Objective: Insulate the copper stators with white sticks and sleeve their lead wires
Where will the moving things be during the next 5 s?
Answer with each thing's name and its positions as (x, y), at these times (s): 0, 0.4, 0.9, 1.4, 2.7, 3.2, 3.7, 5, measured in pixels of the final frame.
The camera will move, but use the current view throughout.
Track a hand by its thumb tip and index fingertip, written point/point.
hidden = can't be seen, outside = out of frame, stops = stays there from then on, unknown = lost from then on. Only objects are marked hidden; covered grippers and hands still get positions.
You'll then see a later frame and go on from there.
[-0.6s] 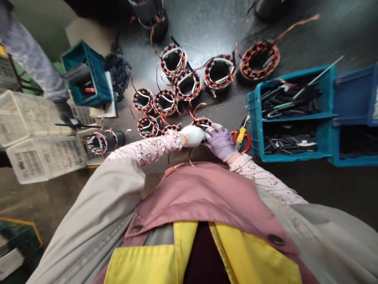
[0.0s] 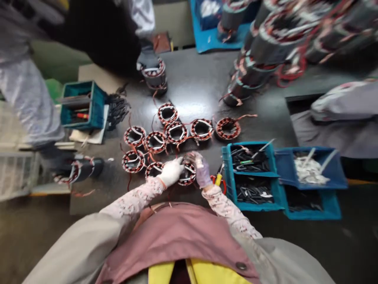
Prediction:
copper stator with sleeved leads: (187, 172) (184, 176) (188, 172) (150, 164) (144, 154) stops
copper stator with sleeved leads: (155, 171) (155, 171) (155, 171) (129, 155) (122, 145) stops
copper stator with sleeved leads: (133, 161) (133, 161) (132, 161) (113, 138) (113, 127) stops
copper stator with bare leads: (227, 129) (227, 129) (227, 129) (227, 129) (227, 129) (226, 125) (200, 151) (154, 207)
left hand: (181, 170)/(182, 168) (175, 178)/(176, 177) (148, 174)/(151, 173) (128, 152)/(131, 148) (184, 173)/(177, 172) (165, 201)/(157, 201) (159, 192)/(157, 190) (152, 241)/(147, 230)
right hand: (197, 157)/(191, 153) (194, 170)/(195, 159) (182, 187)/(184, 181) (151, 172)/(151, 172) (195, 144)/(192, 139) (214, 131)/(224, 131) (206, 153)/(203, 145) (148, 246)/(157, 225)

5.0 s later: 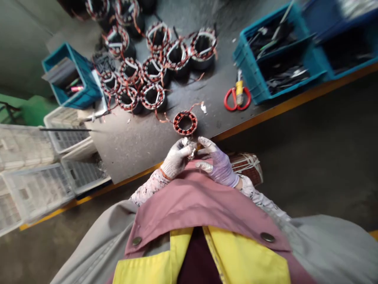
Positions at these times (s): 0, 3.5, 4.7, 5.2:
white insulating stick: hidden (255, 126) (218, 154) (201, 154)
white insulating stick: hidden (254, 127) (215, 117) (215, 117)
left hand: (196, 149)/(187, 150) (183, 135)/(179, 131) (196, 144)/(190, 131) (192, 153)/(194, 145)
right hand: (195, 161)/(194, 143) (264, 133)/(256, 134) (225, 152)/(229, 155) (211, 147)/(212, 149)

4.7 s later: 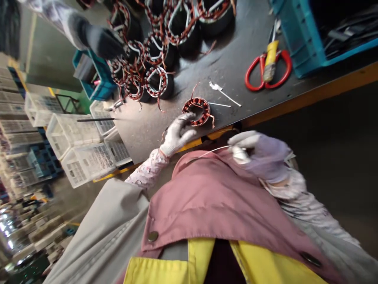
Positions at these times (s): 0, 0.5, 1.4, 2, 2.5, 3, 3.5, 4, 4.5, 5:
copper stator with bare leads: (196, 112) (195, 112) (203, 105) stops
white insulating stick: (217, 149) (201, 147) (208, 131) (208, 131) (208, 123) stops
left hand: (197, 135)/(195, 119) (196, 143)/(201, 134) (198, 122)/(204, 110) (199, 122)/(205, 109) (201, 118)/(206, 110) (206, 120)/(209, 119) (206, 122)/(209, 120) (206, 122)/(208, 119) (206, 121)/(209, 120) (204, 126)/(206, 110)
right hand: (226, 149)/(231, 152) (212, 141)/(216, 142) (209, 150)/(204, 147) (211, 149)/(206, 146) (206, 125)/(203, 122) (204, 125)/(206, 126) (204, 128)/(206, 129) (204, 128)/(205, 128) (206, 124)/(209, 124) (208, 130)/(210, 135)

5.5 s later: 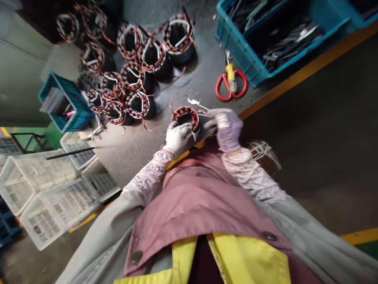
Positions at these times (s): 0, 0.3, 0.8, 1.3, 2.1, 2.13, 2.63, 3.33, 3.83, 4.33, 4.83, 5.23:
copper stator with bare leads: (186, 121) (182, 119) (180, 123) (183, 122) (184, 122) (184, 122) (184, 123) (184, 123) (184, 122) (184, 125) (178, 129) (178, 127)
white insulating stick: (194, 136) (196, 142) (203, 138) (213, 122) (214, 120) (214, 120) (215, 122) (216, 123) (216, 122) (212, 128) (199, 109) (198, 106)
white insulating stick: (203, 107) (206, 106) (217, 106) (231, 128) (192, 142) (192, 141) (188, 139) (191, 136) (193, 140) (192, 143) (202, 136) (201, 133)
left hand: (191, 132)/(191, 132) (175, 133)/(180, 125) (175, 134)/(182, 128) (183, 137)/(187, 132) (184, 136)/(185, 124) (185, 136)/(185, 124) (184, 135)/(183, 126) (188, 135)/(191, 134) (187, 137)/(190, 133) (175, 138)/(184, 133) (177, 142)/(180, 136) (176, 141)/(178, 133)

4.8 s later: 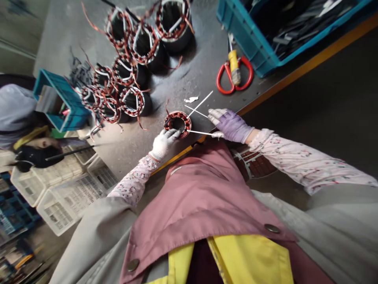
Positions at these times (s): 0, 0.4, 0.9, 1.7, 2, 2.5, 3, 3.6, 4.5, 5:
copper stator with bare leads: (178, 125) (178, 124) (178, 120) (180, 120) stops
white insulating stick: (200, 103) (199, 100) (189, 86) (194, 85) (195, 86) (193, 87) (188, 81) stops
white insulating stick: (203, 133) (202, 130) (203, 110) (207, 111) (209, 111) (207, 111) (205, 101) (202, 100) (204, 103) (203, 104)
white insulating stick: (197, 112) (200, 118) (201, 119) (189, 151) (188, 152) (191, 148) (197, 151) (195, 170) (195, 148) (195, 152)
left hand: (177, 139)/(180, 132) (176, 139)/(178, 130) (180, 135)/(181, 128) (185, 138)/(188, 133) (185, 137)/(189, 134) (181, 136)/(183, 125) (178, 133)/(182, 124) (181, 133)/(183, 120) (181, 135)/(182, 123) (183, 136)/(187, 129)
right hand: (213, 133)/(207, 119) (214, 126)/(211, 128) (212, 126)/(207, 124) (195, 147)/(193, 144) (195, 154)/(194, 141) (210, 138)/(204, 134) (201, 164)/(195, 161) (200, 166)/(194, 162) (198, 162)/(192, 160) (197, 164)/(190, 160)

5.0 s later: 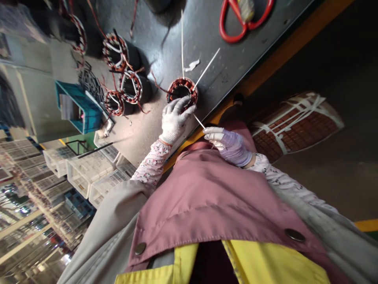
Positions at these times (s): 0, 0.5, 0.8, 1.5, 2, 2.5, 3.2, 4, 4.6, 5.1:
white insulating stick: (182, 43) (183, 44) (182, 45) (185, 43) (180, 43) (177, 46) (176, 44) (173, 47) (174, 45) (177, 46)
white insulating stick: (207, 68) (208, 68) (208, 68) (211, 67) (209, 62) (207, 62) (206, 60) (204, 60) (206, 57) (207, 59)
white insulating stick: (199, 121) (201, 129) (203, 127) (203, 126) (191, 105) (196, 108) (198, 119) (195, 105) (198, 105) (201, 107)
left hand: (190, 115)/(193, 105) (190, 112)/(192, 109) (189, 112)/(188, 101) (186, 114)/(186, 103) (187, 111)/(181, 94) (184, 110)/(184, 95) (189, 106)/(187, 92) (190, 106)/(193, 101) (193, 104)/(196, 101) (193, 105)/(197, 101)
right hand: (209, 140)/(200, 138) (210, 110)/(209, 113) (191, 116)/(194, 122) (192, 112)/(193, 115) (188, 106)/(197, 101) (194, 110)/(200, 101) (199, 118)/(193, 117) (195, 112)/(195, 113) (196, 111)/(200, 112) (199, 111)/(200, 112)

